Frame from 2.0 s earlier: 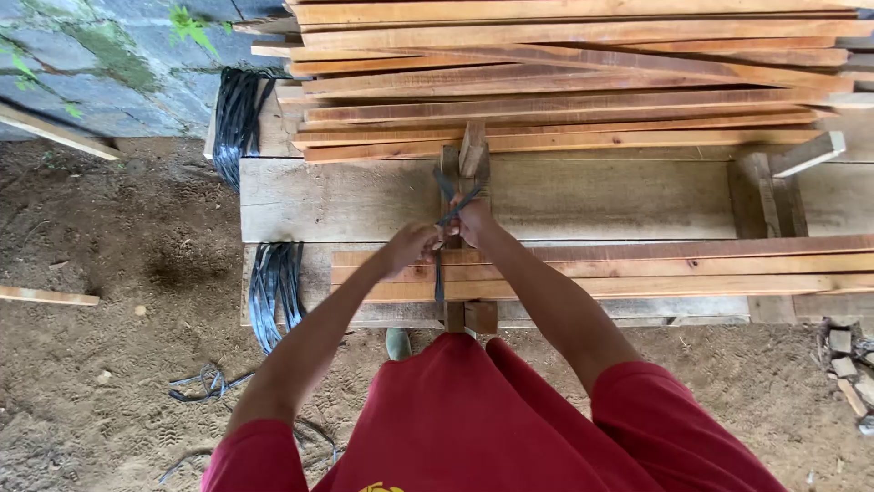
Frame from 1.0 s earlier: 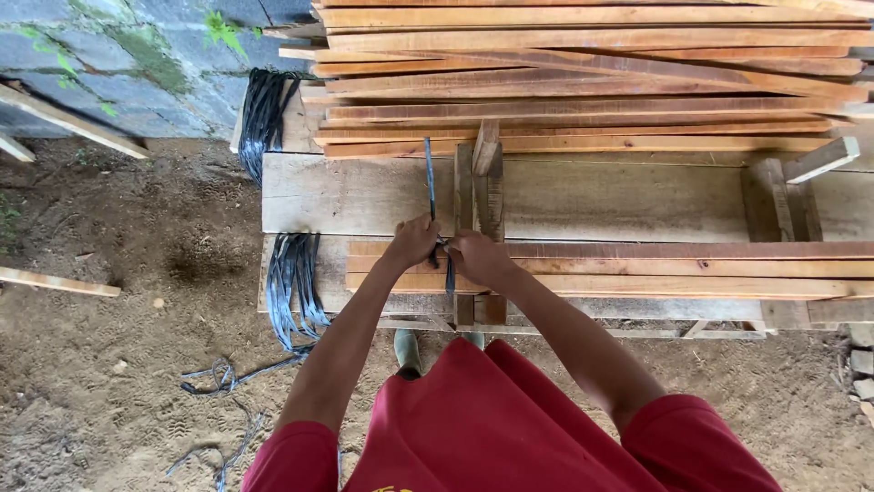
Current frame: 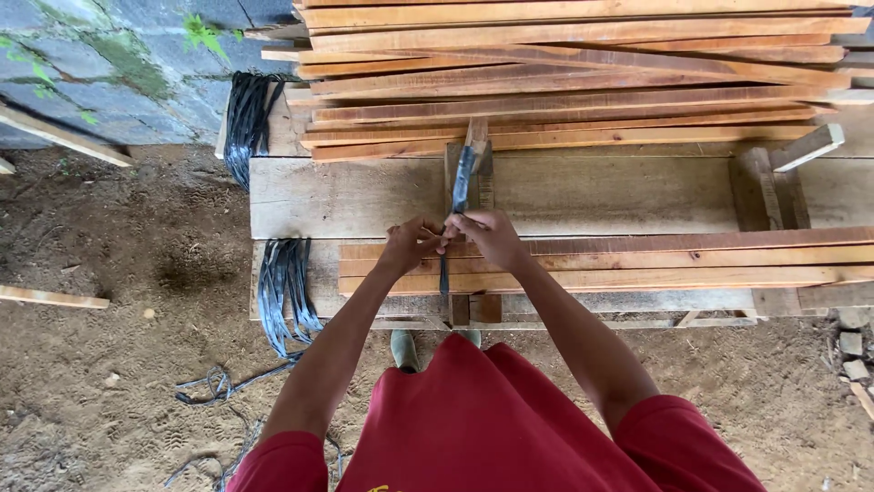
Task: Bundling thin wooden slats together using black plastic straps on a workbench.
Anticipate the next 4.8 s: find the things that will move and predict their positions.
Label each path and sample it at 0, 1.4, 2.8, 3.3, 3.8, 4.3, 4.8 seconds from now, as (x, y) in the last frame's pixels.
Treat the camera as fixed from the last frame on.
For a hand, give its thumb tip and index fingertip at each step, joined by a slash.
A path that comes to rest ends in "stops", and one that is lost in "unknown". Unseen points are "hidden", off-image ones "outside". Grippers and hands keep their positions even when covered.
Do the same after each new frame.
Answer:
left hand: (443, 245)/(440, 235) (438, 244)/(437, 236) (441, 243)/(433, 243) (440, 254)/(434, 265) (446, 254)/(439, 271) (434, 248)/(423, 258) (406, 230)/(397, 245)
right hand: (451, 211)/(449, 234) (444, 242)/(446, 243) (439, 230)/(455, 239) (429, 210)/(442, 216) (426, 211)/(433, 213) (432, 193)/(439, 190) (494, 231)/(509, 242)

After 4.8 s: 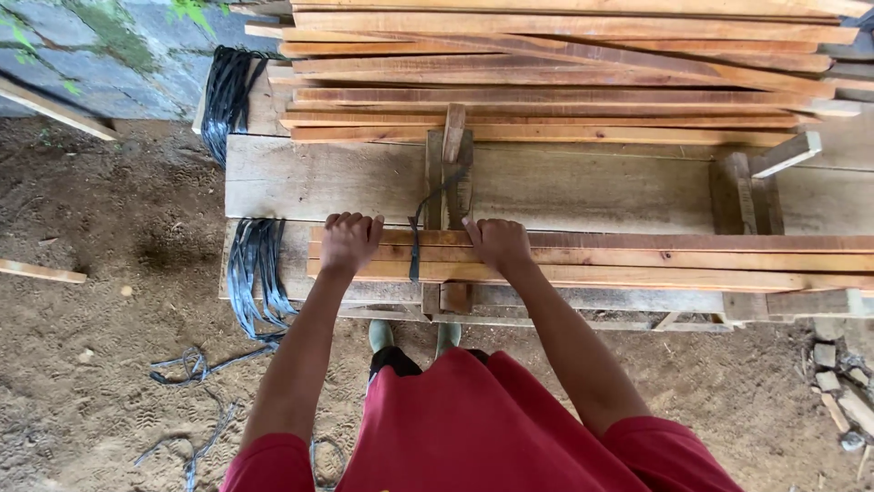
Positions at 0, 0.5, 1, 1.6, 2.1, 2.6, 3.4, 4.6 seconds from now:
bundle of thin wooden slats: (625, 258) (621, 257) (622, 262) (607, 259) stops
black plastic strap: hidden hidden hidden hidden (235, 252) (226, 242) (433, 300) (749, 297)
left hand: (379, 219)/(369, 234) (374, 217)/(366, 215) (373, 251)/(363, 219) (266, 276)/(263, 275) (245, 263)/(234, 265) (230, 249)/(231, 250) (451, 293)/(444, 260) (722, 281)/(715, 295)
right hand: (468, 225)/(483, 238) (472, 228)/(481, 227) (465, 244)/(482, 220) (463, 241)/(477, 221) (460, 240)/(474, 220) (460, 238)/(474, 219) (505, 253)/(482, 253) (757, 302)/(737, 280)

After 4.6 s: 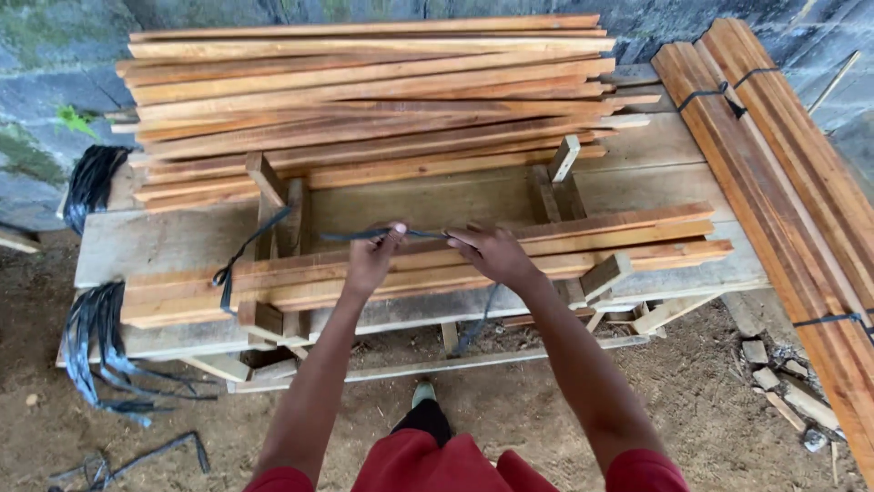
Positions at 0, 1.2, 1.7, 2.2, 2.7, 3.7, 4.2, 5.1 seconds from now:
bundle of thin wooden slats: (417, 267) (438, 263) (436, 260) (433, 260) (435, 259) (437, 260) (432, 254) (447, 252)
black plastic strap: (444, 236) (549, 209) (549, 211) (540, 216) (540, 215) (558, 222) (569, 230) (577, 256)
left hand: (408, 224)/(409, 238) (474, 278)/(452, 237) (462, 282)/(448, 232) (468, 276)/(452, 226) (462, 274)/(452, 226) (541, 278)/(535, 270) (538, 288)/(544, 272) (568, 316)/(583, 300)
right hand: (456, 240)/(439, 226) (552, 205)/(549, 205) (551, 212)/(554, 214) (542, 212)/(541, 219) (543, 210)/(544, 219) (544, 213)/(549, 221) (540, 214)/(539, 213) (596, 234)/(600, 232)

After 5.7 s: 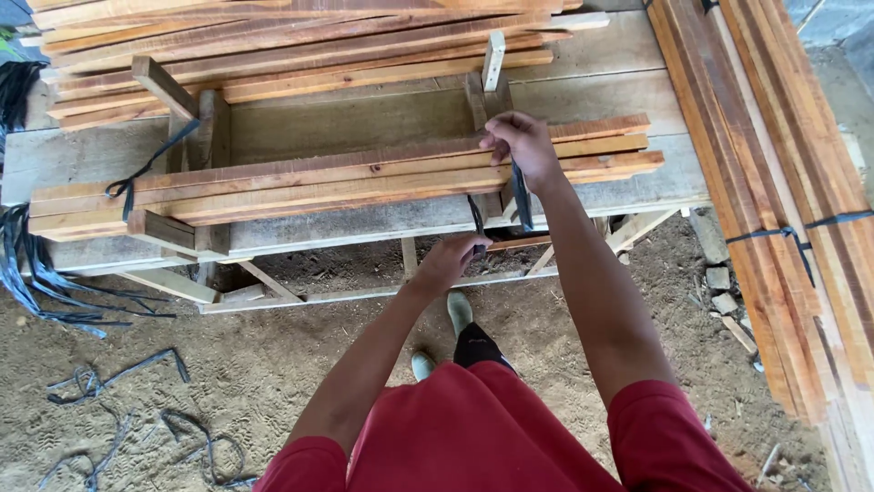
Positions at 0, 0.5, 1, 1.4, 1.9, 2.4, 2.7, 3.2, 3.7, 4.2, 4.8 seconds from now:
black plastic strap: (481, 198) (483, 150) (490, 105) (485, 100) (491, 110) (474, 126) (477, 113) (477, 107) (467, 110) (477, 124) (476, 145)
left hand: (474, 250)/(491, 238) (485, 131)/(496, 123) (502, 45)/(512, 39) (489, 40)/(500, 28) (486, 115)/(491, 111) (469, 104)/(479, 127) (465, 100)/(480, 115) (474, 76)/(477, 85) (439, 101)/(442, 110) (432, 107)/(432, 112) (460, 110)/(472, 126)
right hand: (493, 125)/(489, 124) (484, 110)/(480, 113) (494, 87)/(490, 88) (489, 100)/(497, 107) (489, 55)/(485, 71) (499, 105)/(491, 97) (490, 91)/(491, 88) (486, 85)/(495, 90) (502, 106)/(490, 96) (521, 71)/(514, 90) (474, 96)/(478, 103)

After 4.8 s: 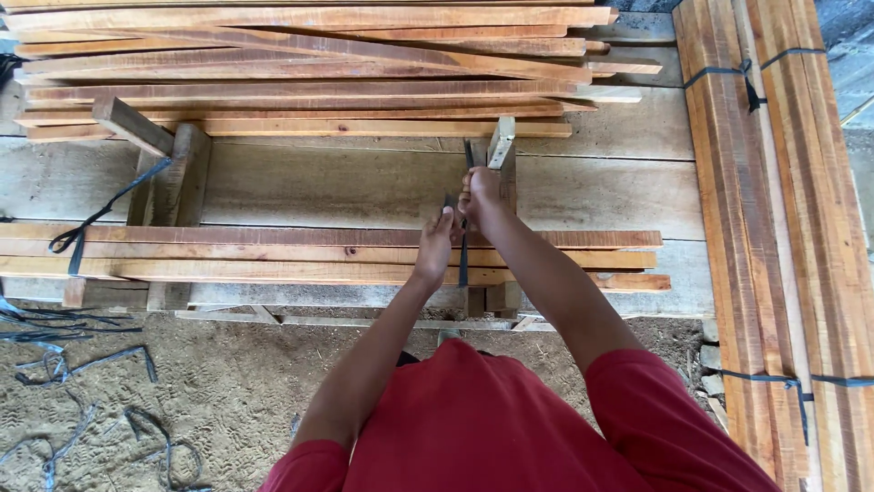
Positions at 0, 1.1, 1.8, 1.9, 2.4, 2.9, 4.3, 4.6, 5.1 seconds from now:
black plastic strap: (464, 235) (459, 228) (458, 236) (459, 235) (456, 240) (458, 239) (451, 222) stops
left hand: (447, 208)/(458, 226) (456, 240)/(462, 263) (442, 238)/(444, 262) (431, 233)/(440, 254) (445, 266)/(445, 245) (437, 271)/(445, 271) (438, 210)/(444, 228) stops
right hand: (472, 169)/(475, 181) (433, 179)/(439, 189) (432, 179)/(438, 195) (434, 177)/(428, 192) (467, 188)/(456, 197) (471, 179)/(455, 184) (420, 191)/(431, 198) (419, 196)/(430, 204) (476, 168)/(466, 177)

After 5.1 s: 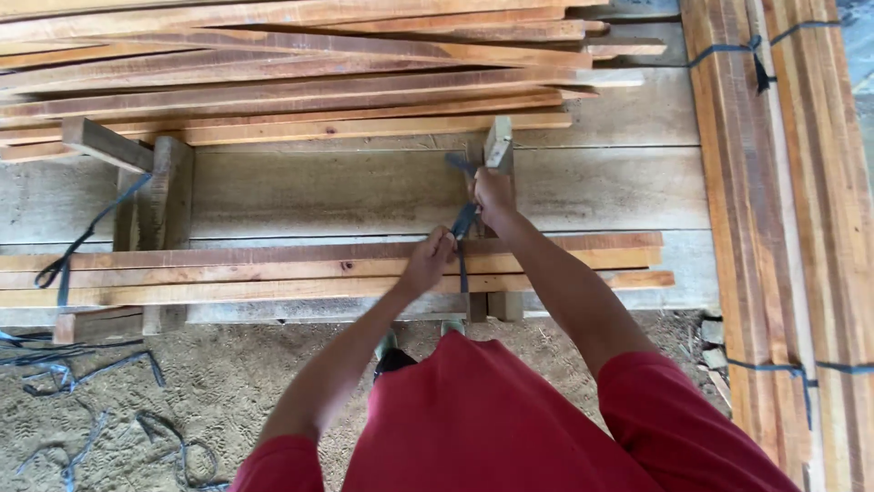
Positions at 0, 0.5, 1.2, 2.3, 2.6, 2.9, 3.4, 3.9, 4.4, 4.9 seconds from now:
left hand: (449, 233)/(453, 248) (432, 207)/(440, 217) (448, 240)/(444, 242) (471, 241)/(462, 239) (464, 240)/(459, 241) (460, 239)/(459, 238) (459, 241)/(458, 242) (462, 254)/(449, 249) (458, 249)/(442, 252) (458, 246)/(454, 242)
right hand: (481, 174)/(471, 185) (482, 259)/(460, 247) (469, 257)/(464, 249) (448, 211)/(439, 198) (467, 256)/(465, 230) (465, 252)/(460, 229) (468, 244)/(461, 228) (466, 246)/(462, 238) (462, 243)/(463, 240) (460, 233)/(466, 240)

